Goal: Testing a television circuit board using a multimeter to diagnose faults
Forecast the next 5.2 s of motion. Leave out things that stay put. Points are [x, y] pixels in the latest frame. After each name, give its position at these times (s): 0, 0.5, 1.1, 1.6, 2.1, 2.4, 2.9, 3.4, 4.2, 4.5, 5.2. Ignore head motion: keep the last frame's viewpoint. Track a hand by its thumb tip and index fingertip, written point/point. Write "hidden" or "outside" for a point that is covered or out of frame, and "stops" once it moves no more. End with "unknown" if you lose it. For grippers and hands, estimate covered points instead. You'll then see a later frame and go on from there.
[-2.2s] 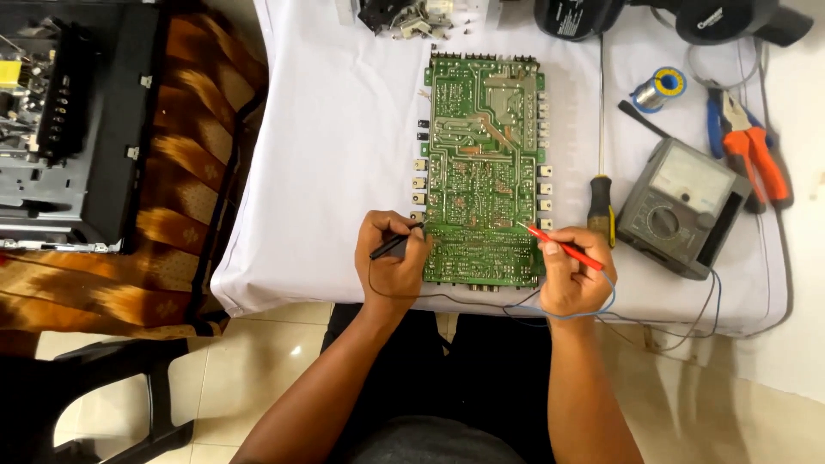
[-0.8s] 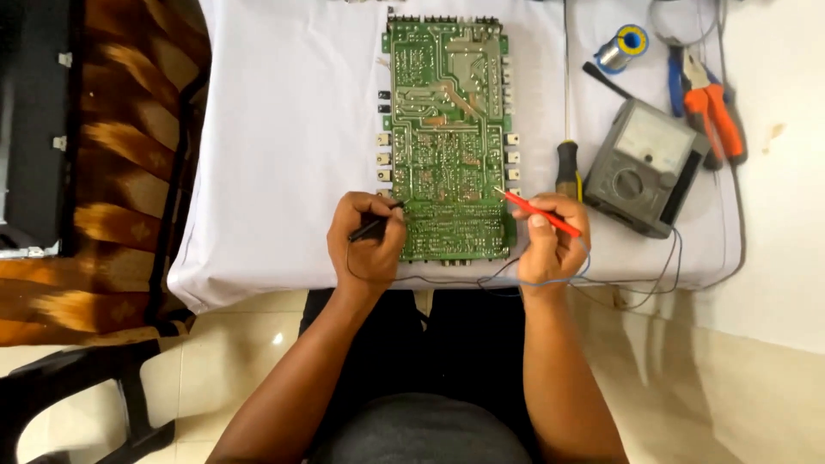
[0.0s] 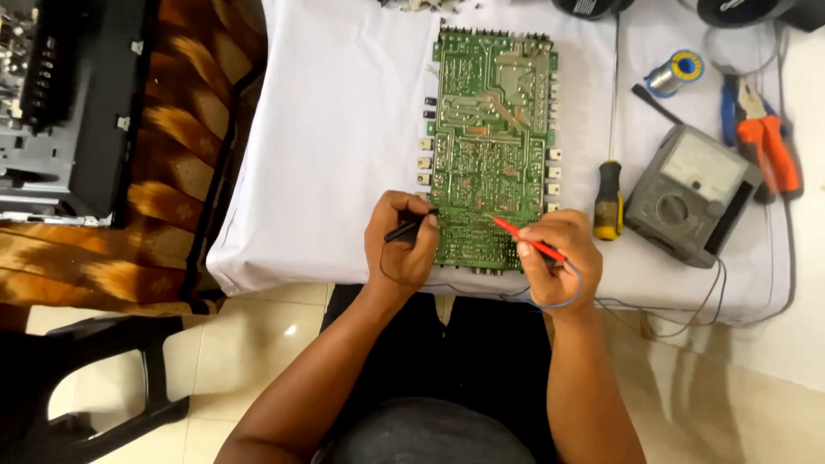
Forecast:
red multimeter probe: [528, 240] [509, 238] [490, 231] [492, 228] [491, 225] [492, 223] [492, 227] [491, 228] stops
right hand: [522, 243]/[522, 233] [508, 243]/[502, 231] [498, 243]/[486, 227] [500, 241]/[487, 226] [498, 236]/[488, 222] [499, 236]/[491, 219] [500, 239]/[489, 223] [500, 239]/[489, 225] [501, 245]/[491, 230] stops

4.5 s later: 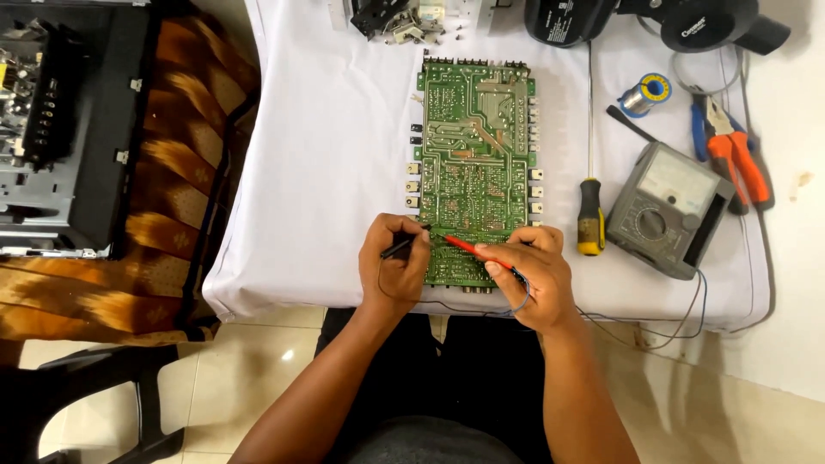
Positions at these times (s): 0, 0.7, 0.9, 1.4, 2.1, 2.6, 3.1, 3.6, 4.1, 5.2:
red multimeter probe: [480, 253] [479, 254] [479, 254] [484, 255] [547, 232] [555, 246] [550, 246] [548, 245] [548, 246] [505, 259]
black multimeter probe: [402, 244] [406, 241] [406, 240] [405, 242] [407, 243] [407, 243] [407, 244] [406, 244] [406, 245] [423, 248]
left hand: [417, 230]/[412, 231] [421, 231]/[415, 233] [420, 231]/[414, 234] [422, 234]/[417, 235] [423, 233]/[419, 235] [422, 233]/[416, 235] [422, 232]/[416, 234] [421, 231]/[417, 233] [423, 231]/[418, 234] [443, 236]/[439, 238]
right hand: [489, 264]/[478, 251] [489, 264]/[478, 253] [488, 262]/[477, 252] [492, 263]/[482, 248] [562, 241]/[550, 231] [542, 239]/[540, 236] [536, 233]/[531, 232] [535, 235]/[530, 231] [534, 235]/[528, 231] [493, 258]/[488, 249]

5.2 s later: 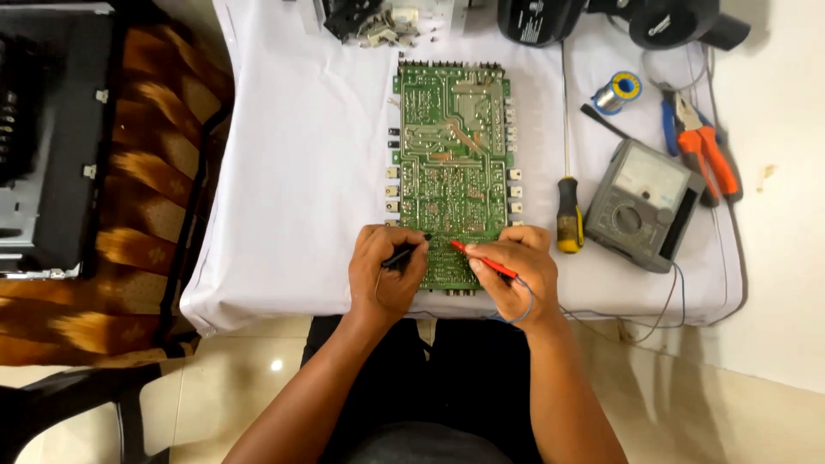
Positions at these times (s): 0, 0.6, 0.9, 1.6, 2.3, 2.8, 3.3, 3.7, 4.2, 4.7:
red multimeter probe: [486, 260] [482, 257] [482, 257] [489, 254] [489, 253] [494, 252] [535, 235] [536, 234] [536, 236] [545, 239]
black multimeter probe: [404, 253] [404, 253] [404, 253] [402, 255] [403, 255] [403, 255] [372, 246] [367, 244] [362, 243] [359, 245]
left hand: [423, 239]/[419, 242] [423, 242]/[420, 243] [422, 242]/[421, 244] [420, 242]/[420, 246] [422, 244]/[418, 249] [422, 245]/[420, 248] [390, 233]/[385, 234] [389, 228]/[380, 232] [376, 227]/[370, 230] [373, 231]/[367, 234]
right hand: [474, 260]/[468, 251] [471, 259]/[466, 250] [472, 259]/[466, 251] [477, 254]/[473, 246] [478, 253]/[474, 246] [483, 252]/[481, 245] [526, 230]/[526, 221] [528, 231]/[529, 220] [528, 233]/[528, 222] [539, 237]/[539, 225]

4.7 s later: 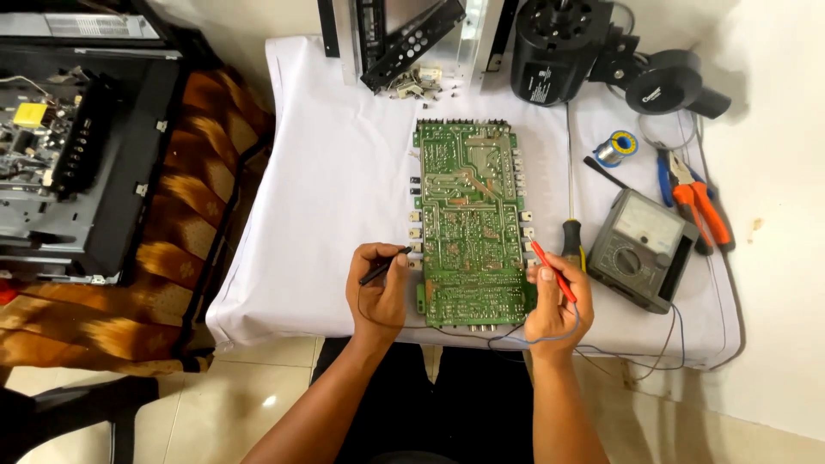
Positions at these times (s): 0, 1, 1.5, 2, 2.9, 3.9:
green circuit board: [469, 219] [469, 219] [451, 223] [457, 221] [446, 219] [446, 219]
red multimeter probe: [553, 271] [587, 256] [528, 330] [582, 251] outside [493, 288]
black multimeter probe: [383, 267] [367, 306] [354, 143] [320, 246] [401, 291] [412, 279]
left hand: [397, 255]/[391, 257] [382, 296]/[378, 282] [362, 136]/[364, 105] [336, 233]/[337, 216] [416, 288]/[417, 264] [431, 267]/[430, 267]
right hand: [548, 268]/[548, 257] [579, 259]/[570, 242] [494, 347]/[512, 315] [561, 252]/[572, 235] outside/[710, 446] [478, 287]/[480, 282]

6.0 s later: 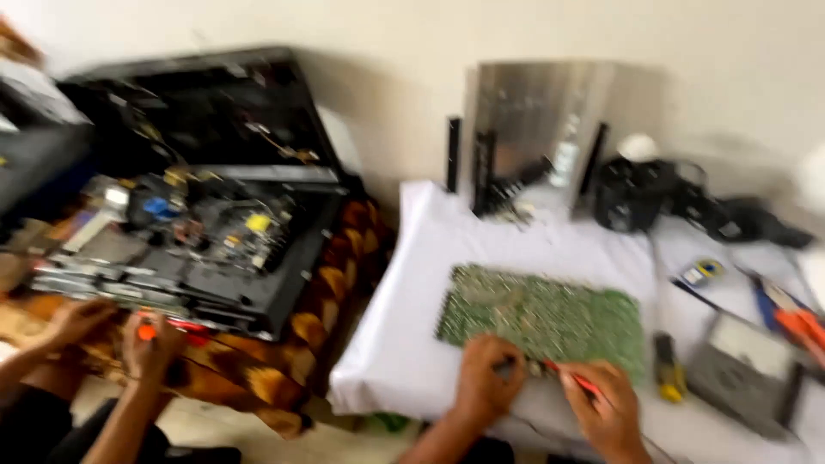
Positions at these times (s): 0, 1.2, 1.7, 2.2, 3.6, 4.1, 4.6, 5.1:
red multimeter probe: [576, 380] [622, 387] [612, 387] [611, 386] [613, 388] [621, 388] [625, 390] [629, 391]
black multimeter probe: [504, 365] [542, 368] [545, 369] [545, 369] [545, 370] [546, 373] [546, 370] [555, 375]
left hand: [520, 362]/[519, 360] [555, 363]/[557, 363] [561, 364]/[560, 362] [560, 363]/[560, 363] [562, 365]/[561, 364] [562, 368]/[564, 366] [565, 365]/[562, 363] [570, 370]/[571, 367]
right hand: [570, 377]/[562, 370] [614, 386]/[611, 379] [604, 384]/[601, 379] [601, 384]/[598, 378] [605, 384]/[600, 379] [612, 384]/[606, 378] [615, 389]/[611, 377] [619, 386]/[616, 383]

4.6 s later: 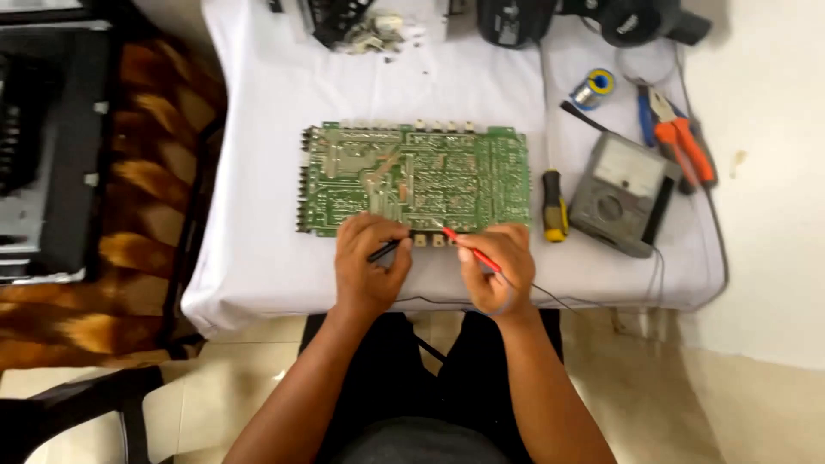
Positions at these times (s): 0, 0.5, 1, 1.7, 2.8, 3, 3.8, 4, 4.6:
green circuit board: [415, 179] [415, 179] [415, 179] [415, 179] [415, 179] [415, 179] [415, 179] [415, 179] [396, 186]
red multimeter probe: [472, 250] [476, 251] [473, 251] [476, 250] [477, 251] [477, 251] [500, 248] [505, 243] [489, 249]
black multimeter probe: [388, 247] [397, 252] [398, 251] [403, 252] [405, 252] [405, 251] [412, 253] [412, 255] [405, 252]
left hand: [409, 236]/[406, 235] [413, 242]/[414, 239] [414, 241]/[415, 237] [419, 244]/[423, 241] [421, 244]/[424, 239] [421, 245]/[424, 238] [432, 246]/[434, 237] [431, 249]/[434, 240] [424, 242]/[425, 236]
right hand: [461, 251]/[458, 239] [465, 248]/[463, 244] [463, 247]/[460, 243] [468, 247]/[462, 243] [469, 247]/[465, 244] [469, 247]/[464, 246] [492, 241]/[487, 241] [497, 236]/[493, 238] [481, 244]/[476, 242]

